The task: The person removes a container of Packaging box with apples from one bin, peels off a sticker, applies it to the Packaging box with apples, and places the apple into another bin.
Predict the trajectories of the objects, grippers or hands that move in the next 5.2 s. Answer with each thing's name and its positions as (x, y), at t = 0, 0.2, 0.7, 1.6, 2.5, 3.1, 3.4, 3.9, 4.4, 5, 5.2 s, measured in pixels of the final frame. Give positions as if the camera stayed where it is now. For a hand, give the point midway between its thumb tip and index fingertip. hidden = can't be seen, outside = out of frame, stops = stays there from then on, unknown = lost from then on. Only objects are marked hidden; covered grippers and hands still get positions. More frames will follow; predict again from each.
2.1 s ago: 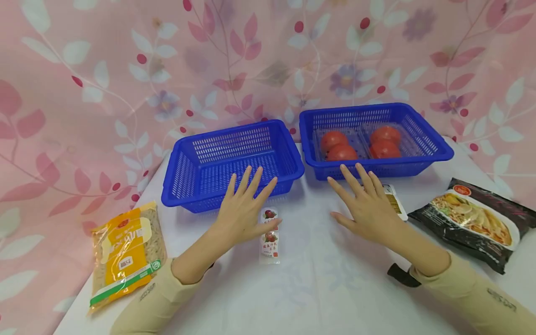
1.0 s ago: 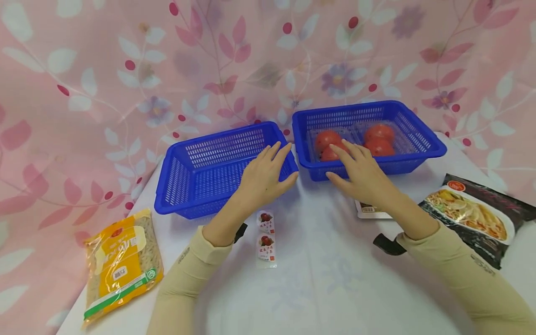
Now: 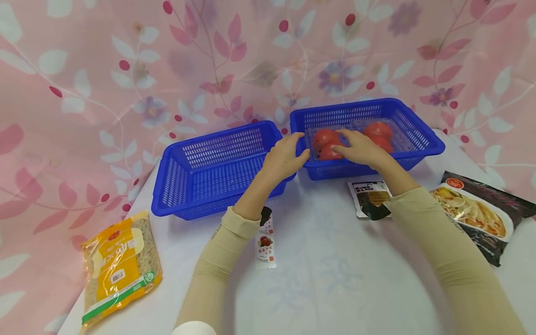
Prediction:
clear plastic box of red fruit: (327, 144) (327, 144) (333, 142) (330, 141) (330, 141) (331, 139) (330, 136) (335, 129) (334, 125) (323, 136) (319, 141)
left hand: (305, 142) (314, 139) (329, 136) (325, 138) (324, 138) (328, 137) (328, 131) (329, 120) (328, 117) (313, 134) (309, 143)
right hand: (333, 138) (334, 138) (339, 138) (338, 135) (338, 135) (343, 130) (343, 127) (349, 116) (349, 110) (341, 125) (338, 136)

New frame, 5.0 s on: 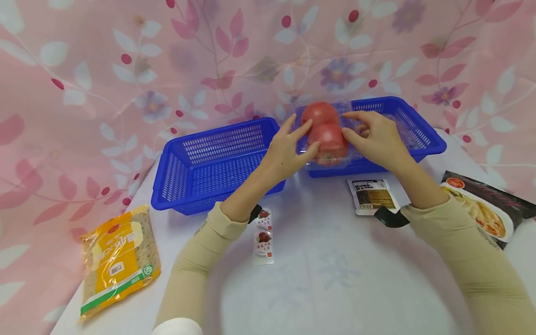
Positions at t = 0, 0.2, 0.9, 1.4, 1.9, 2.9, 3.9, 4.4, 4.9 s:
clear plastic box of red fruit: (324, 133) (320, 138) (316, 178) (316, 204) (313, 220) (312, 224) stops
left hand: (314, 131) (310, 140) (304, 189) (303, 222) (303, 236) (301, 238) (271, 221) (268, 220) (268, 227)
right hand: (342, 123) (339, 133) (339, 180) (340, 206) (332, 224) (330, 226) (326, 222) (313, 233) (308, 237)

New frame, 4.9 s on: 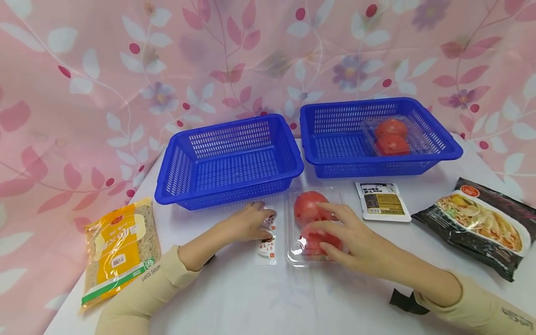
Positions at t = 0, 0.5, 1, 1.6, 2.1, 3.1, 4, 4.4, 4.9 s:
white fruit label sticker: (270, 222) (268, 224) (269, 217) (286, 241) (295, 243) (291, 233) (300, 248) (308, 258) (306, 234)
sticker backing strip: (267, 239) (269, 242) (266, 236) (276, 269) (278, 259) (268, 247) (289, 248) (283, 246) (271, 256)
left hand: (272, 226) (270, 229) (272, 221) (291, 239) (300, 239) (297, 231) (300, 241) (293, 240) (272, 234)
right hand: (314, 241) (314, 244) (311, 241) (302, 232) (305, 229) (308, 230) (314, 239) (315, 241) (324, 222)

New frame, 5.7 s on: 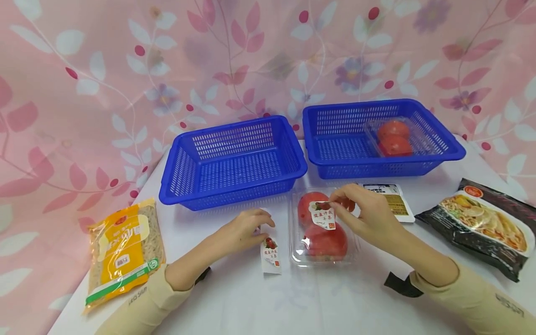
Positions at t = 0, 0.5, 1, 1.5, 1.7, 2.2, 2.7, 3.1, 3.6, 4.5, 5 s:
clear plastic box of red fruit: (322, 227) (322, 227) (322, 227) (325, 225) (325, 225) (324, 226) (322, 225) (322, 226) (322, 226) (312, 219) (277, 194)
white fruit label sticker: (322, 215) (323, 213) (323, 213) (321, 213) (321, 213) (322, 213) (320, 212) (319, 213) (318, 215) (311, 203) (276, 177)
left hand: (268, 232) (273, 234) (299, 224) (317, 229) (316, 231) (311, 238) (311, 239) (312, 234) (312, 238) (301, 236) (267, 207)
right hand: (331, 206) (331, 205) (329, 205) (328, 207) (329, 208) (329, 211) (327, 210) (327, 211) (328, 220) (323, 222) (288, 206)

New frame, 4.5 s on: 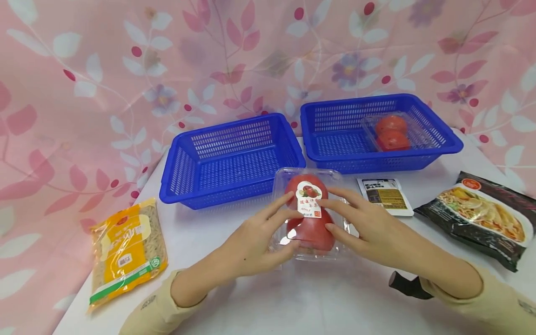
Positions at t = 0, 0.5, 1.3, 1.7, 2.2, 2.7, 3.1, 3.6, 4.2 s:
clear plastic box of red fruit: (309, 213) (275, 188) (238, 158) (224, 155) (212, 149) (213, 162) (215, 167) (213, 170) (212, 170)
white fruit label sticker: (309, 199) (274, 174) (234, 144) (220, 138) (208, 134) (210, 148) (211, 153) (210, 161) (210, 161)
left hand: (299, 232) (265, 204) (228, 163) (213, 151) (202, 145) (203, 156) (203, 158) (205, 165) (204, 165)
right hand: (321, 217) (286, 202) (244, 159) (230, 149) (220, 143) (219, 155) (219, 159) (217, 170) (220, 166)

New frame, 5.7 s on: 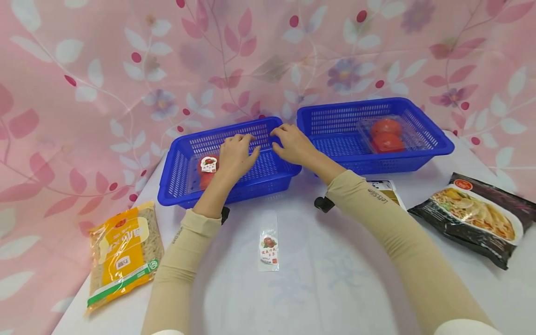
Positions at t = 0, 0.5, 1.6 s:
left hand: (254, 144) (266, 141) (304, 138)
right hand: (271, 140) (285, 134) (330, 127)

